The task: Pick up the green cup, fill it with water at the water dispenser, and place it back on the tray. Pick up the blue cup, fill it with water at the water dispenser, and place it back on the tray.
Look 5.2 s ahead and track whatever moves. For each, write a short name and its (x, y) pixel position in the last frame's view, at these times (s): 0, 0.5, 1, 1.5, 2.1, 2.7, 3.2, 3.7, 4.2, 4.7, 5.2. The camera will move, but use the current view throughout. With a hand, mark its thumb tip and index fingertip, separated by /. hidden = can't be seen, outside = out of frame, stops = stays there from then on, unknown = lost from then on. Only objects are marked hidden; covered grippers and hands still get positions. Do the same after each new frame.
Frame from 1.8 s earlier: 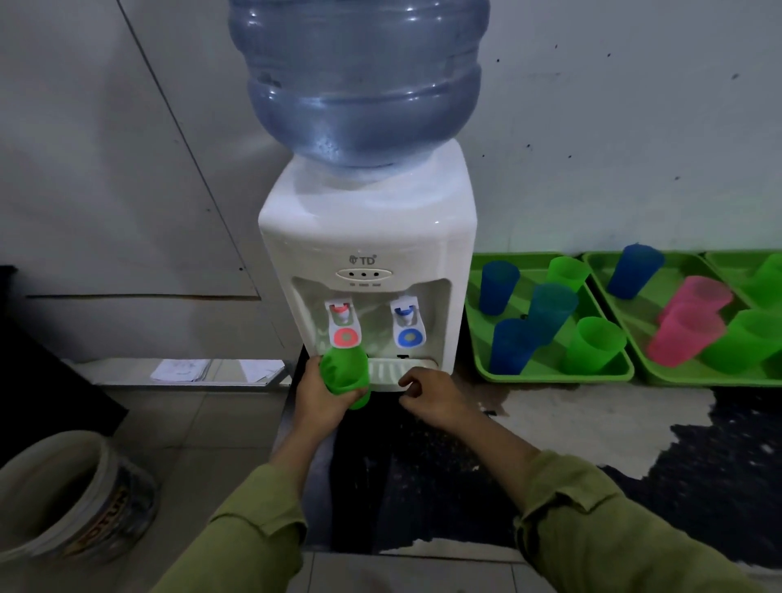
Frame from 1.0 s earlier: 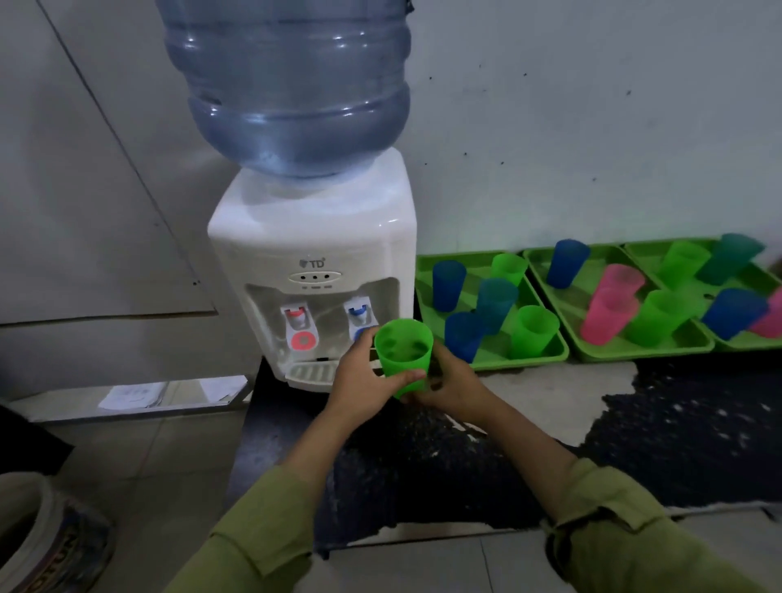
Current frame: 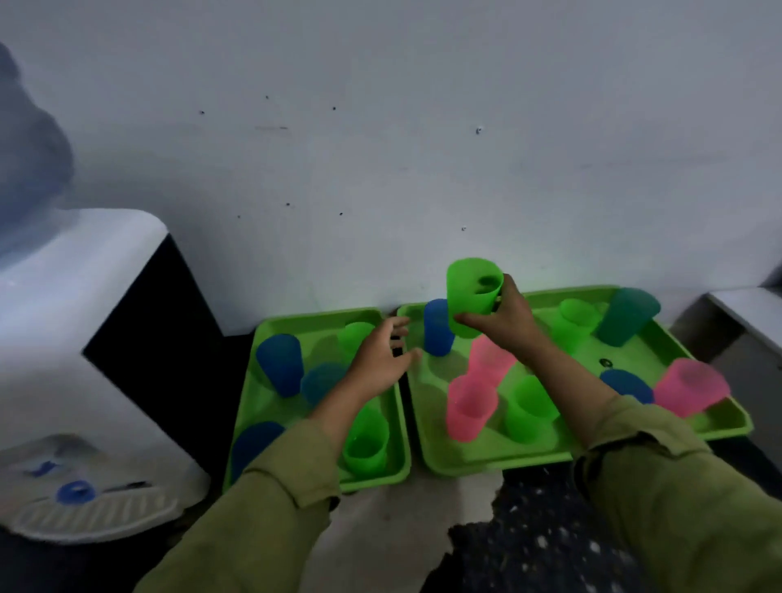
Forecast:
green plastic cup: (473, 295) (502, 307) (498, 316) stops
blue plastic cup: (437, 326) (437, 326) (442, 322) (439, 309) (329, 365) (72, 564) (74, 538) (91, 516) (99, 513) (114, 502) (111, 498)
blue and white tap lever: (76, 492) (76, 492) (76, 492) (76, 492) (76, 492) (76, 492) (76, 492) (76, 492) (76, 492) (86, 497) (42, 492)
left hand: (420, 351)/(408, 321) (446, 346)/(417, 314) (456, 340)/(427, 308) (460, 317)/(427, 292) (352, 366)/(316, 332) (65, 584)/(88, 497) (88, 547)/(66, 501) (104, 529)/(83, 473) (54, 523)/(58, 478) (30, 501)/(40, 505) outside
right hand: (457, 318)/(482, 286) (490, 326)/(509, 302) (488, 337)/(505, 312) (500, 321)/(523, 297) (399, 338)/(419, 316) (154, 441)/(185, 410) (119, 458)/(144, 415) (143, 503)/(169, 464) (70, 554)/(127, 488) (67, 539)/(123, 482) (68, 542)/(124, 481)

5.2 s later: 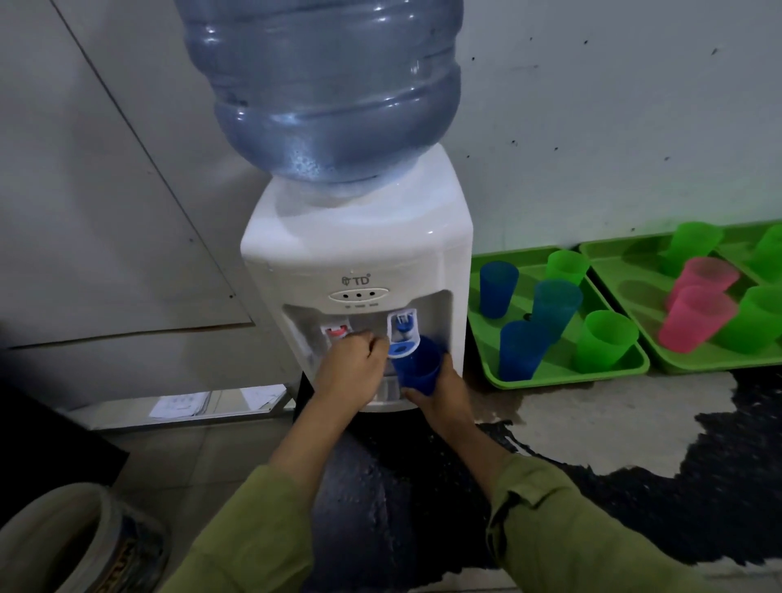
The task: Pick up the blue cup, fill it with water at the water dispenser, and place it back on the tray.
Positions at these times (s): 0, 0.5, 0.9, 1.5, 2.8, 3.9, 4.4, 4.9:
blue plastic cup: (419, 368) (418, 368) (418, 369) (418, 370) (418, 369) (422, 372) (425, 376) (451, 404)
blue and white tap lever: (403, 346) (410, 346) (410, 346) (410, 346) (410, 346) (414, 359) stops
left hand: (381, 333)/(380, 357) (367, 245)/(356, 227) (369, 244)/(359, 224) (367, 244)/(359, 222) (365, 261)/(360, 233) (402, 350)/(396, 365) (403, 360)/(391, 346) (414, 410)/(404, 396)
right hand: (401, 394)/(425, 356) (402, 393)/(428, 357) (402, 392)/(428, 358) (403, 390)/(430, 357) (403, 393)/(430, 359) (397, 388)/(427, 359) (405, 399)/(430, 366) (434, 430)/(461, 394)

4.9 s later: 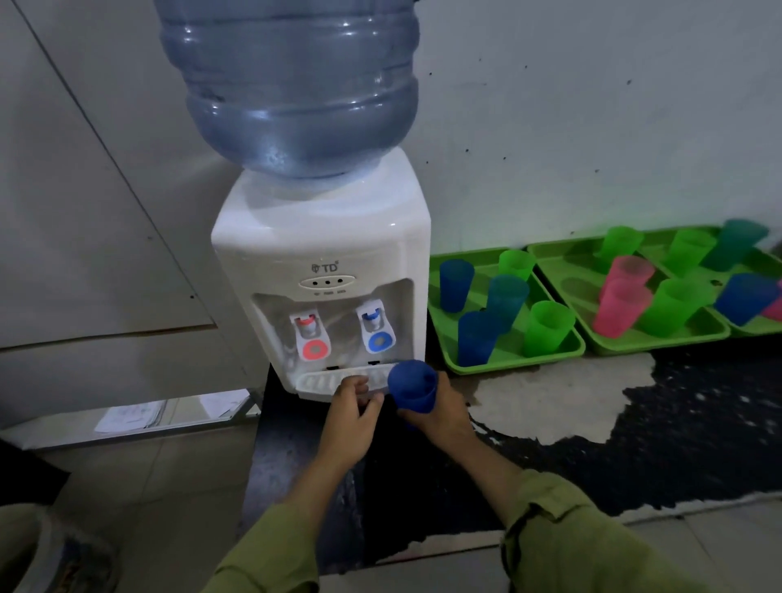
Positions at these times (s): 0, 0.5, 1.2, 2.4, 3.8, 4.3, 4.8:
blue plastic cup: (413, 386) (521, 307) (597, 225) (564, 257) stops
left hand: (379, 393)/(369, 380) (491, 339)/(482, 327) (594, 278)/(579, 264) (575, 294)/(560, 285) (777, 325)/(746, 303) (774, 309)/(712, 282) outside/(733, 278)
right hand: (397, 412)/(422, 378) (502, 331)/(531, 304) (593, 233)/(608, 214) (568, 261)/(580, 243) outside outside/(765, 319) outside/(765, 317)

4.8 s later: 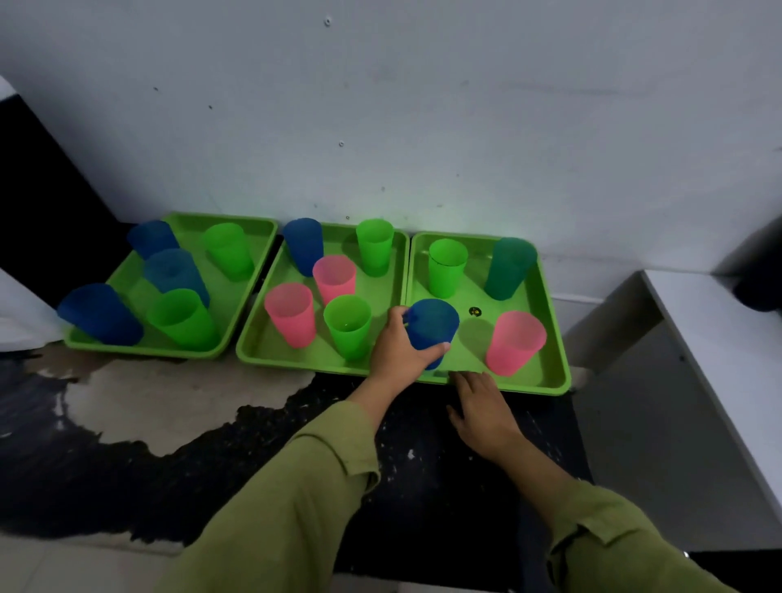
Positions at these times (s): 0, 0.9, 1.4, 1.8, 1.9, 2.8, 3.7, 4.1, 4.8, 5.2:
blue plastic cup: (431, 330) (77, 410) outside outside outside outside outside outside outside outside
left hand: (450, 346)/(413, 312) (94, 412)/(83, 372) outside outside outside outside outside outside outside outside
right hand: (448, 403)/(452, 366) (223, 409)/(238, 387) (0, 360)/(17, 336) outside outside outside outside outside outside outside

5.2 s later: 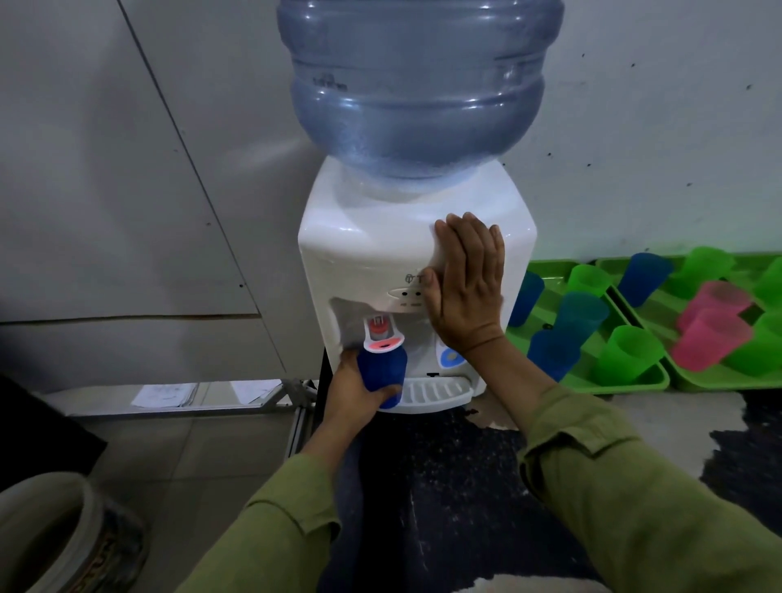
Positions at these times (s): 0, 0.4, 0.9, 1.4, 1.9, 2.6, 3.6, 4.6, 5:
blue plastic cup: (382, 373) (382, 373) (382, 373) (382, 376) (379, 379) (382, 382) (549, 430) outside outside
red and white tap lever: (384, 342) (384, 342) (384, 342) (379, 343) (384, 363) stops
left hand: (399, 386)/(367, 348) (399, 387)/(366, 347) (399, 387)/(367, 349) (399, 387)/(368, 349) (397, 386)/(371, 359) (402, 395)/(374, 361) (605, 442)/(552, 414) outside outside
right hand: (432, 263)/(444, 219) (432, 262)/(444, 219) (432, 264)/(443, 221) (388, 328)/(408, 365) (390, 355)/(405, 371) (422, 365)/(429, 376) (660, 421)/(652, 404) outside outside

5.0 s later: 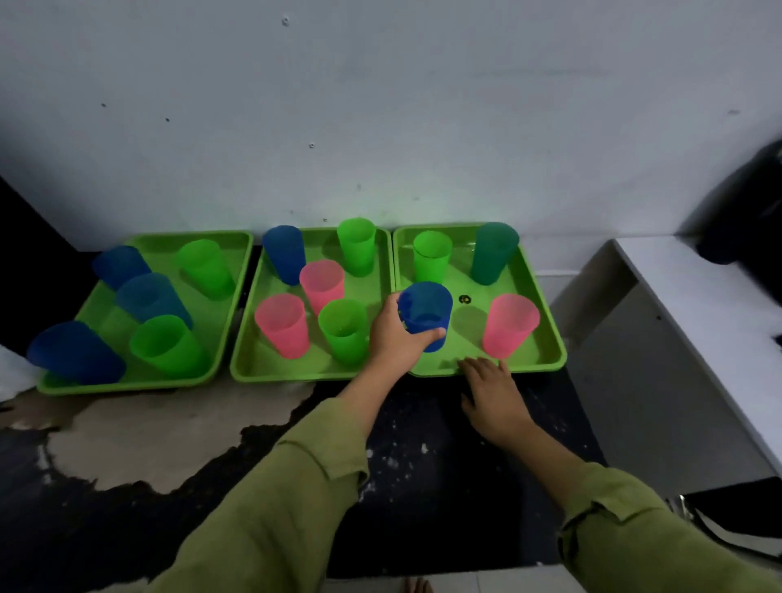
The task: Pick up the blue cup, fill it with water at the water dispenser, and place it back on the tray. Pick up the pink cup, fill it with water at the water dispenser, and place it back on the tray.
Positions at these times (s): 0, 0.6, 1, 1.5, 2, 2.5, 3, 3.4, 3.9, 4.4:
pink plastic cup: (510, 325) (510, 325) (510, 325) (508, 322) (509, 278) (332, 279) (78, 358) outside outside outside
left hand: (446, 333)/(411, 298) (455, 339)/(424, 304) (472, 371)/(450, 347) (535, 342)/(488, 298) (538, 294)/(492, 249) (341, 301)/(301, 248) outside outside outside outside
right hand: (464, 394)/(459, 355) (483, 397)/(470, 363) (527, 391)/(529, 374) (532, 376)/(538, 357) (520, 339)/(543, 310) (310, 326)/(339, 270) (18, 410)/(53, 349) outside outside outside

